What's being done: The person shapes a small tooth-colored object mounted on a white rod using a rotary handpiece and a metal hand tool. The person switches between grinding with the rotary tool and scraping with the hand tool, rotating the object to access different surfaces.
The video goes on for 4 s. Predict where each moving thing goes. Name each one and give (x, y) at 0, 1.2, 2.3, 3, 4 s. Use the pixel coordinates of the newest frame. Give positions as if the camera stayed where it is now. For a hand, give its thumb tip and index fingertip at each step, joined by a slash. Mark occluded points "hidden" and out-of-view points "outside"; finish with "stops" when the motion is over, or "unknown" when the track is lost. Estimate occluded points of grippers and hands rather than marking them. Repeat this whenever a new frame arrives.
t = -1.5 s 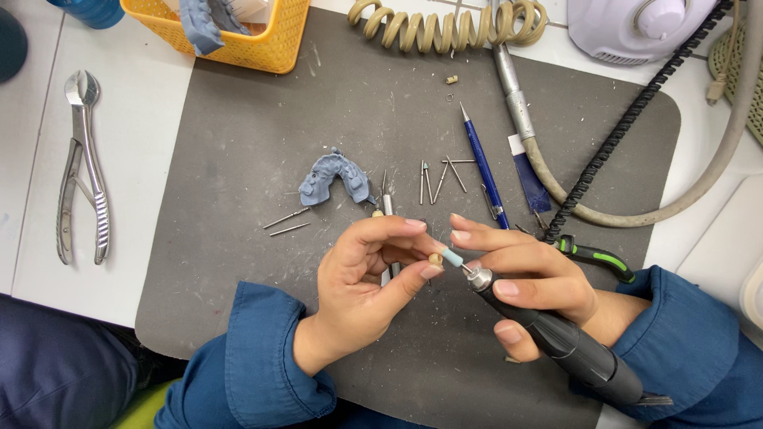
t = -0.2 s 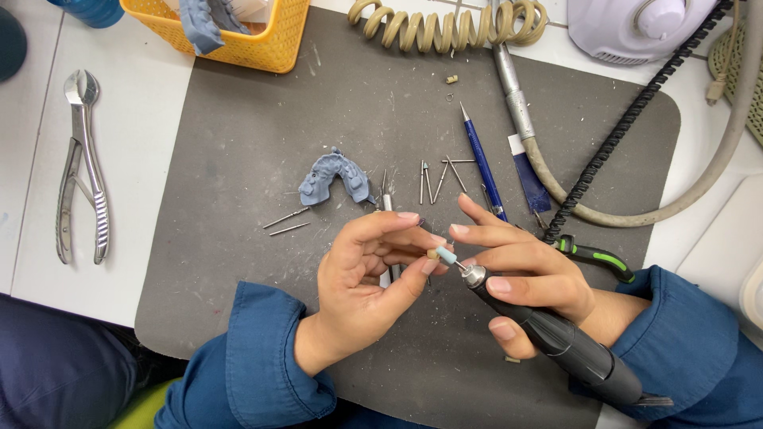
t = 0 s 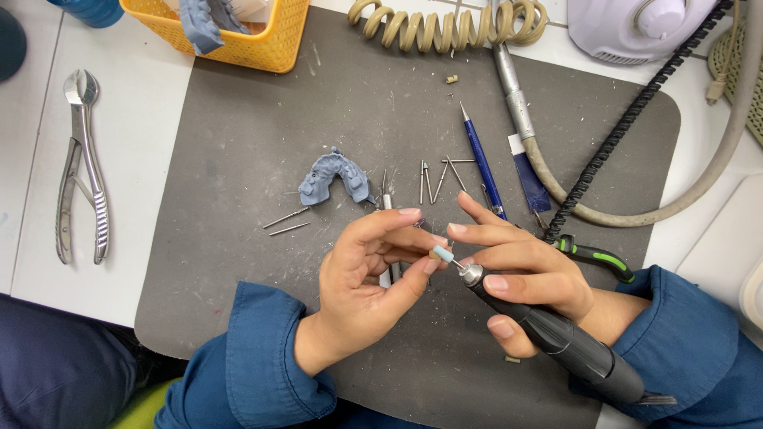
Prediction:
left hand: (430, 265)/(411, 212) (422, 254)/(410, 198) (422, 256)/(409, 193) (420, 254)/(411, 196) (424, 259)/(405, 188)

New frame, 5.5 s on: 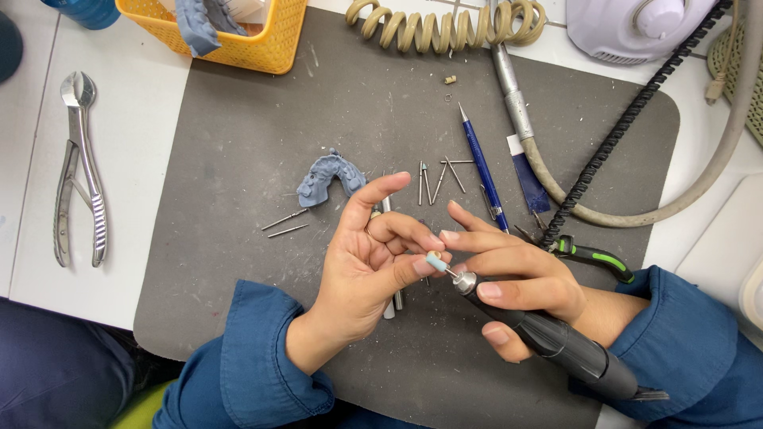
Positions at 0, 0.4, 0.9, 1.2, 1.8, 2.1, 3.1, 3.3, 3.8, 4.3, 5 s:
left hand: (425, 262)/(402, 177) (426, 265)/(395, 169) (425, 265)/(393, 167) (428, 265)/(401, 170) (426, 267)/(392, 170) (425, 265)/(391, 167) (423, 266)/(344, 156) (425, 269)/(351, 157) (425, 266)/(353, 159) (424, 264)/(345, 156) (426, 263)/(321, 162)
right hand: (492, 327)/(489, 293) (495, 324)/(491, 289) (493, 325)/(490, 291) (490, 327)/(487, 294) (496, 326)/(492, 288) (498, 320)/(495, 283) (491, 328)/(485, 294) (497, 326)/(493, 288) (493, 332)/(491, 300) (496, 328)/(491, 292) (505, 327)/(508, 287)

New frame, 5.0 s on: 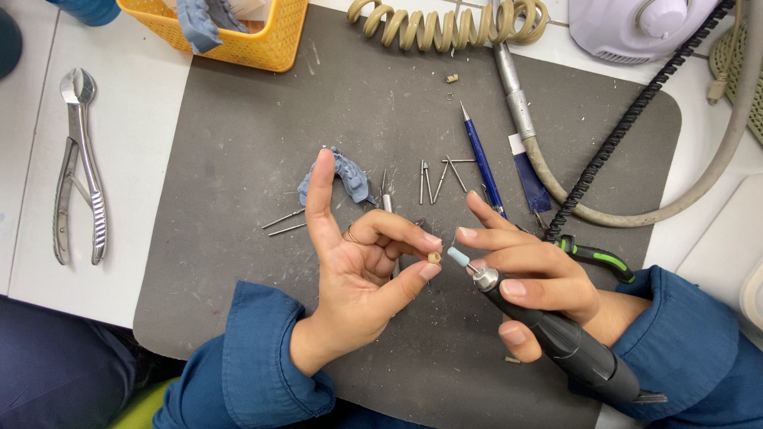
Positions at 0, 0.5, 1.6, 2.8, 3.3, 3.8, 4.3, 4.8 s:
black rotary handpiece: (556, 335) (539, 322) (460, 266) (462, 279) stops
small tooth-colored crown: (434, 257) (407, 207) hidden hidden (364, 159) (380, 170) stops
white holder rod with wax tip: (385, 273) (385, 273) (385, 273) (402, 247) (441, 234) (441, 233) (441, 236) (453, 227)
left hand: (427, 263)/(322, 161) (402, 215)/(368, 147) (319, 116)/(300, 80) (303, 131)/(270, 94) (355, 163)/(347, 124) (367, 171)/(374, 161) stops
right hand: (506, 327)/(509, 287) (473, 293)/(484, 258) (469, 214)/(448, 192) (404, 264)/(401, 219) (431, 235)/(437, 214) (434, 238)/(436, 214) (447, 239)/(436, 219) (474, 234)/(441, 215)

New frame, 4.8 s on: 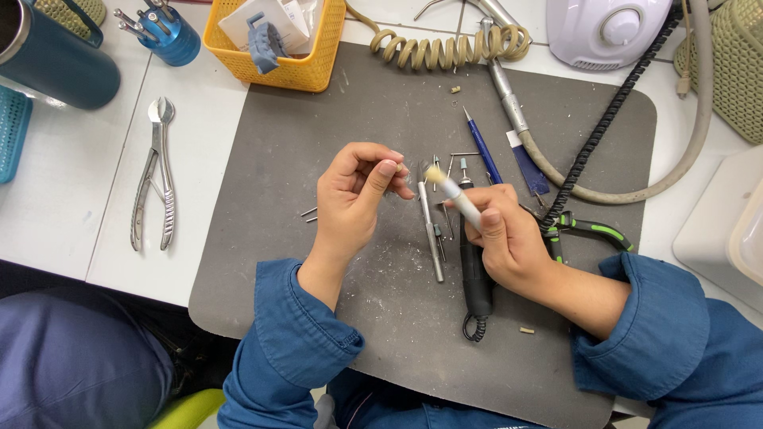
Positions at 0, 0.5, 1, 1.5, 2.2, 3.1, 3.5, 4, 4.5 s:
small tooth-colored crown: (399, 167) (396, 171) (403, 176) (409, 178) (412, 176) (411, 178) (410, 179) (413, 173) (428, 158)
left hand: (388, 166)/(394, 159) (385, 169)/(389, 163) (393, 175)/(397, 169) (398, 176)/(406, 166) (399, 178)/(409, 166) (405, 180)/(408, 169) (401, 180)/(407, 171) (404, 177)/(410, 168) (433, 199)/(427, 151)
right hand: (481, 216)/(453, 206) (484, 201)/(462, 213) (483, 205)/(471, 206) (487, 203)/(473, 205) (489, 204)/(477, 203) (483, 208)/(478, 201) (486, 201)/(471, 205) (485, 198)/(473, 201) (491, 209)/(477, 188)

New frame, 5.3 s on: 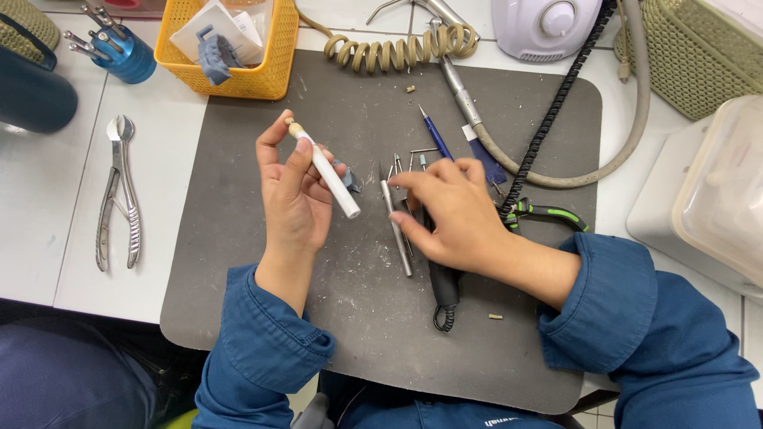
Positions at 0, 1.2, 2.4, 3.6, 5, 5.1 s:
small tooth-colored crown: (288, 120) (378, 206) (387, 226) stops
white holder rod with wax tip: (324, 169) (343, 284) (351, 299) (350, 303) (355, 303) (357, 299)
metal craft knife: (395, 223) (465, 281) (448, 290) stops
left hand: (304, 143)/(287, 116) (347, 251)/(384, 197) (356, 268)/(392, 215) (352, 256)/(396, 210) stops
right hand: (399, 221)/(393, 184) (476, 318)/(457, 302) (456, 326)/(435, 299) (453, 327)/(433, 297) (459, 324)/(437, 291) (451, 326)/(430, 294)

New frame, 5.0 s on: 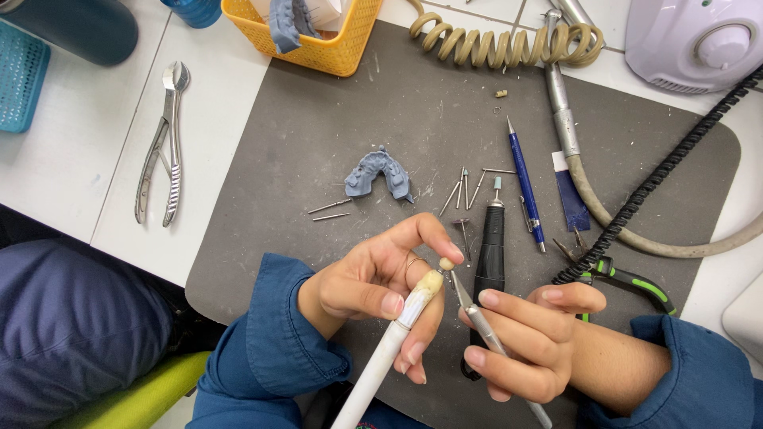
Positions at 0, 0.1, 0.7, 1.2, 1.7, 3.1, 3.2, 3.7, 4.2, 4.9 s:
small tooth-colored crown: (446, 263) (442, 261) (443, 270) (445, 272) (443, 279) (442, 282) (441, 281) (439, 276) stops
white holder rod with wax tip: (389, 349) (391, 345) (408, 347) (409, 348) (405, 354) (401, 355) (398, 355) (394, 350) stops
metal craft knife: (496, 348) (491, 347) (511, 328) (499, 337) (499, 342) (496, 344) stops
left hand: (396, 294)/(454, 250) (396, 296)/(452, 249) (404, 313)/(443, 262) (405, 314)/(443, 266) (404, 318)/(445, 269) (401, 317)/(434, 279) (400, 317)/(435, 276) (399, 301)/(446, 262) (401, 301)/(435, 268) (401, 303)/(432, 272)
right hand: (501, 401)/(481, 351) (490, 398)/(473, 350) (511, 386)/(491, 336) (494, 341)/(491, 345) (493, 350)/(488, 349) (495, 364)/(486, 349) (495, 365)/(491, 348) (491, 373)/(486, 348) (490, 367)/(483, 347) (492, 361)/(486, 346)

